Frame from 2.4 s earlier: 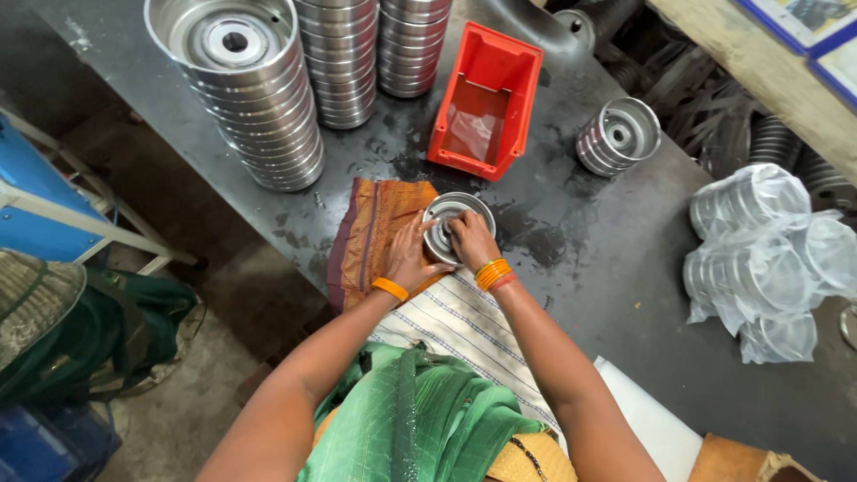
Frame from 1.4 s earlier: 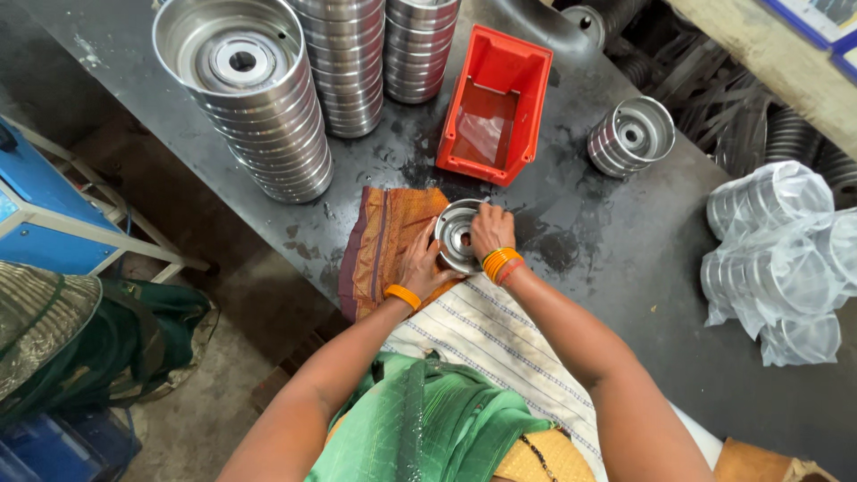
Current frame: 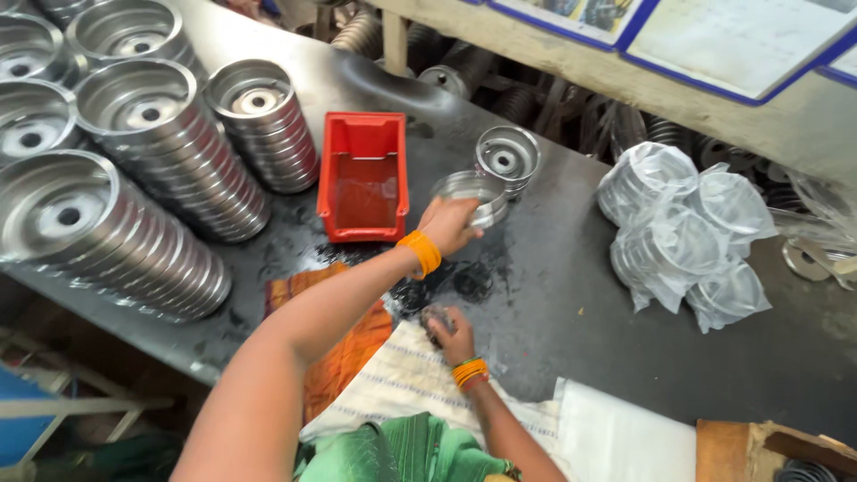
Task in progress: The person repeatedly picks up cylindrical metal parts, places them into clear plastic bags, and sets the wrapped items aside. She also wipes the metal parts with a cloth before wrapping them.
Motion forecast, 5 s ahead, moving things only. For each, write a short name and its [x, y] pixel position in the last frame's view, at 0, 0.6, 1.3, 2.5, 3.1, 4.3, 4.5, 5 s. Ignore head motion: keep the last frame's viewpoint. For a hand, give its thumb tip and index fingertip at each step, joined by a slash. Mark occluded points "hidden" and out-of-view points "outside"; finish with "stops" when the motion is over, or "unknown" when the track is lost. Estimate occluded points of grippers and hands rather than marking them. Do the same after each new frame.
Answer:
round steel drum part: [470, 199] [521, 137] [520, 145] [514, 143] stops
round steel drum part: [250, 94] [250, 94] [250, 94] [381, 308] [386, 320] [397, 319] [391, 318] [406, 312]
small grey wiping rag: [435, 320] [477, 285] [559, 176] [446, 275] [403, 286] [410, 281] [405, 314] [441, 316]
left hand: [478, 235]/[472, 215] [510, 151]/[505, 131] [499, 122]/[499, 122] [374, 251]/[385, 279] [361, 330]/[362, 316] [369, 302]/[385, 297] [360, 307]/[378, 300] [407, 317]/[403, 301]
right hand: [430, 323]/[436, 314] [489, 276]/[489, 272] [561, 169]/[564, 161] [452, 261]/[449, 241] [401, 274]/[393, 277] [414, 273]/[414, 270] [408, 303]/[412, 295] [426, 325]/[432, 314]

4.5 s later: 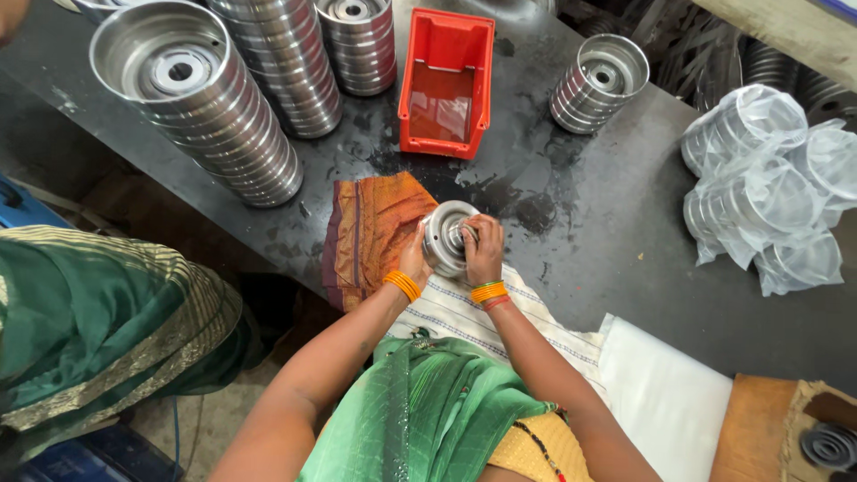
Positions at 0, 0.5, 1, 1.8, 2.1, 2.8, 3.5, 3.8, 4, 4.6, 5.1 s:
round steel drum part: [451, 237] [469, 232] [442, 229] [440, 225] [451, 220] [562, 110] [617, 46] stops
round steel drum part: [354, 9] [354, 9] [354, 9] [354, 9] [354, 9] [354, 9] [354, 9] [354, 9] [342, 8] outside [439, 192]
small grey wiping rag: [467, 234] [499, 243] [462, 221] hidden hidden [498, 252] [499, 244] [497, 177] [426, 117] [427, 130] [489, 171]
left hand: [419, 225]/[435, 223] [468, 239]/[464, 223] [436, 271]/[431, 246] [430, 264]/[416, 240] [436, 261]/[421, 235] [552, 159]/[552, 137] [572, 110]/[584, 64] [395, 30]/outside [371, 55]/[350, 23] [394, 29]/[385, 3] [423, 150]/[442, 171]
right hand: [472, 224]/[477, 218] [484, 250]/[490, 241] [457, 229]/[461, 214] [441, 217]/[434, 210] [454, 241]/[456, 235] [487, 248]/[500, 239] [491, 251]/[505, 230] [489, 185]/[500, 164] [432, 127]/[428, 112] [438, 147]/[426, 124] [482, 166]/[481, 155]

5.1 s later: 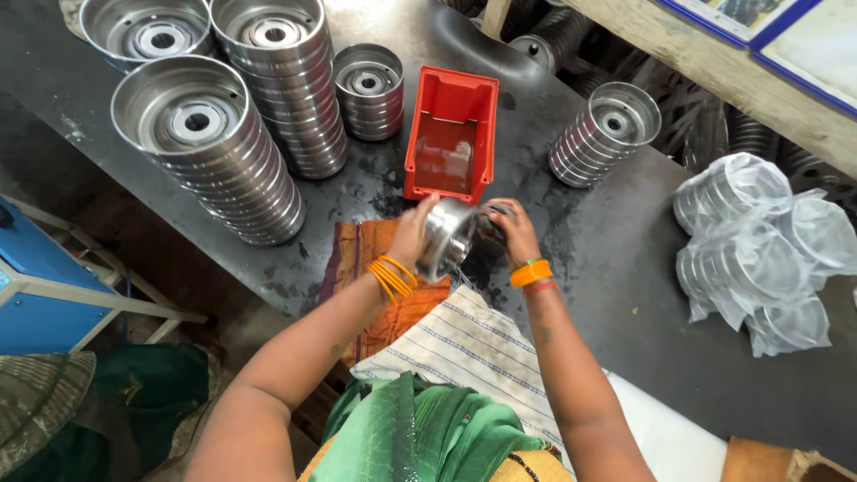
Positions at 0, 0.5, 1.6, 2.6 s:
round steel drum part: [449, 238] [459, 278] [439, 254] [457, 262]
small grey wiping rag: [494, 218] [487, 244] [448, 284] [487, 286]
left hand: [434, 197]/[450, 216] [429, 267]/[435, 287] [409, 230]/[427, 236] [463, 274]/[456, 254]
right hand: [488, 213]/[488, 202] [470, 245]/[473, 246] [443, 285]/[446, 270] [480, 287]/[479, 278]

